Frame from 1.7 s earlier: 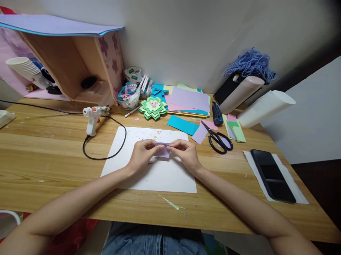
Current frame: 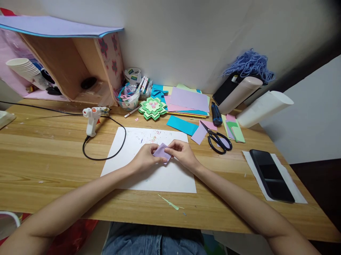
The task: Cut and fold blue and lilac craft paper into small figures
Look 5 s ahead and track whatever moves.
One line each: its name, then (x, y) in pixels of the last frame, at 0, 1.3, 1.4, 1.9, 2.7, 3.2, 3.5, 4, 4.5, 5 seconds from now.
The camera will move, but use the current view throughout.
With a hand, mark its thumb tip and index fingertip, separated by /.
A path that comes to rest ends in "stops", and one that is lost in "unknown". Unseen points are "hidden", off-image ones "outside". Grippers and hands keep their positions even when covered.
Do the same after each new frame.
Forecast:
folded lilac paper square: (163, 152) (164, 152) (164, 153) (164, 152) (162, 147) (159, 143) (159, 144) (160, 142) stops
left hand: (167, 160)/(163, 157) (163, 145)/(159, 154) (164, 145)/(160, 154) (167, 155)/(160, 156) (167, 151)/(164, 147) (163, 145)/(163, 149) (165, 150)/(164, 150) (165, 149)/(164, 146) (166, 151)/(162, 146) (164, 151)/(160, 145)
right hand: (164, 150)/(167, 151) (162, 153)/(164, 152) (164, 147)/(165, 153) (164, 147)/(165, 150) (166, 146)/(168, 140) (165, 153)/(162, 152) (164, 151)/(163, 151) (164, 149)/(168, 147) (164, 151)/(166, 152) (165, 149)/(165, 151)

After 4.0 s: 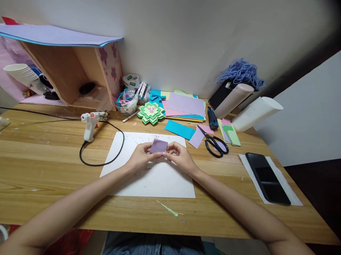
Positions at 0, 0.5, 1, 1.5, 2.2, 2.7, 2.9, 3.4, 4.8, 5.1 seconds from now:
folded lilac paper square: (158, 147) (161, 148) (160, 146) (161, 148) (161, 148) (159, 150) (160, 151) (160, 154) (166, 150) (166, 148)
left hand: (164, 154)/(163, 151) (164, 156)/(160, 151) (163, 156)/(159, 150) (164, 156)/(159, 152) (163, 158)/(159, 149) (156, 157)/(160, 152) (155, 157)/(158, 156) (159, 151)/(162, 147) (157, 154)/(166, 144) (157, 154)/(165, 142)
right hand: (163, 154)/(167, 151) (163, 155)/(164, 157) (164, 154)/(163, 156) (162, 157)/(163, 158) (164, 156)/(162, 158) (168, 146)/(165, 152) (167, 149)/(166, 153) (166, 153)/(165, 154) (165, 160)/(163, 152) (167, 155)/(164, 154)

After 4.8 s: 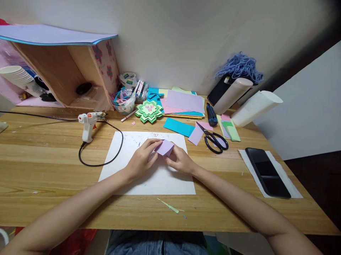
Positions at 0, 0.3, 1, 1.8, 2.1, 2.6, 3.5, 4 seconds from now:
left hand: (156, 153)/(165, 142) (157, 152)/(164, 141) (152, 143)/(149, 153) (159, 146)/(157, 140) (161, 152)/(162, 137) (160, 152)/(165, 146) (158, 152)/(159, 154) (161, 154)/(168, 142)
right hand: (165, 158)/(162, 150) (166, 153)/(164, 152) (169, 144)/(168, 144) (165, 152)/(162, 151) (165, 148)/(161, 147) (164, 150)/(159, 150) (168, 153)/(165, 145) (169, 153)/(165, 149)

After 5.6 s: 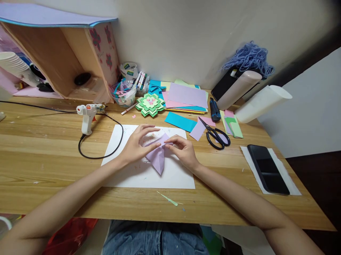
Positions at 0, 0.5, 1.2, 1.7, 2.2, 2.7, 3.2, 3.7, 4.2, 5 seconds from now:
folded lilac paper square: (158, 152) (162, 144) (158, 153) (158, 145) (164, 147) (164, 148) (163, 143) (161, 146) (161, 144) (165, 148)
left hand: (160, 144)/(161, 131) (159, 150)/(164, 151) (157, 145)/(156, 149) (154, 140)/(154, 136) (160, 147)/(166, 141) (164, 156)/(165, 129) (163, 152)/(163, 130) (162, 149)/(161, 135) (164, 152)/(168, 141) (160, 148)/(165, 147)
right hand: (165, 146)/(165, 142) (164, 149)/(164, 147) (162, 149)/(165, 142) (163, 149)/(165, 137) (171, 143)/(173, 129) (172, 143)/(168, 146) (165, 152)/(166, 145) (168, 149)/(166, 146) (166, 152)/(166, 139) (167, 149)/(166, 144)

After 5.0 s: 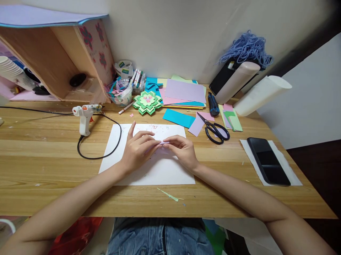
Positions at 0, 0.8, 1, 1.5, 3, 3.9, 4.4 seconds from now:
folded lilac paper square: (163, 145) (161, 148) (161, 145) (158, 145) (157, 141) (157, 140) (161, 147)
left hand: (158, 146)/(163, 144) (157, 147)/(160, 148) (157, 147)/(160, 147) (153, 136)/(154, 128) (161, 146)/(158, 139) (159, 141)/(158, 134) (156, 151)/(162, 149)
right hand: (165, 146)/(164, 142) (170, 141)/(169, 142) (165, 147)/(164, 144) (168, 143)/(168, 144) (166, 144)/(166, 146) (165, 145)/(164, 145) (165, 149)/(163, 150)

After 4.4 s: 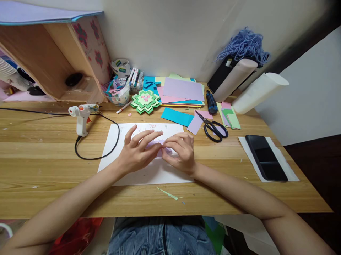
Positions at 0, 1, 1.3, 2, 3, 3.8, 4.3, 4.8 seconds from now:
folded lilac paper square: (160, 146) (161, 150) (159, 146) (159, 147) (158, 154) (161, 135) (162, 140) (162, 142)
left hand: (155, 150)/(161, 148) (155, 142)/(157, 142) (153, 139)/(155, 137) (156, 144)/(157, 144) (156, 140)/(158, 136) (158, 144)/(161, 128) (158, 144)/(162, 134) (157, 145)/(163, 142)
right hand: (164, 148)/(162, 149) (165, 146)/(163, 136) (165, 139)/(166, 130) (165, 142)/(167, 132) (166, 141)/(165, 131) (164, 140)/(176, 126) (163, 143)/(171, 139) (165, 144)/(173, 139)

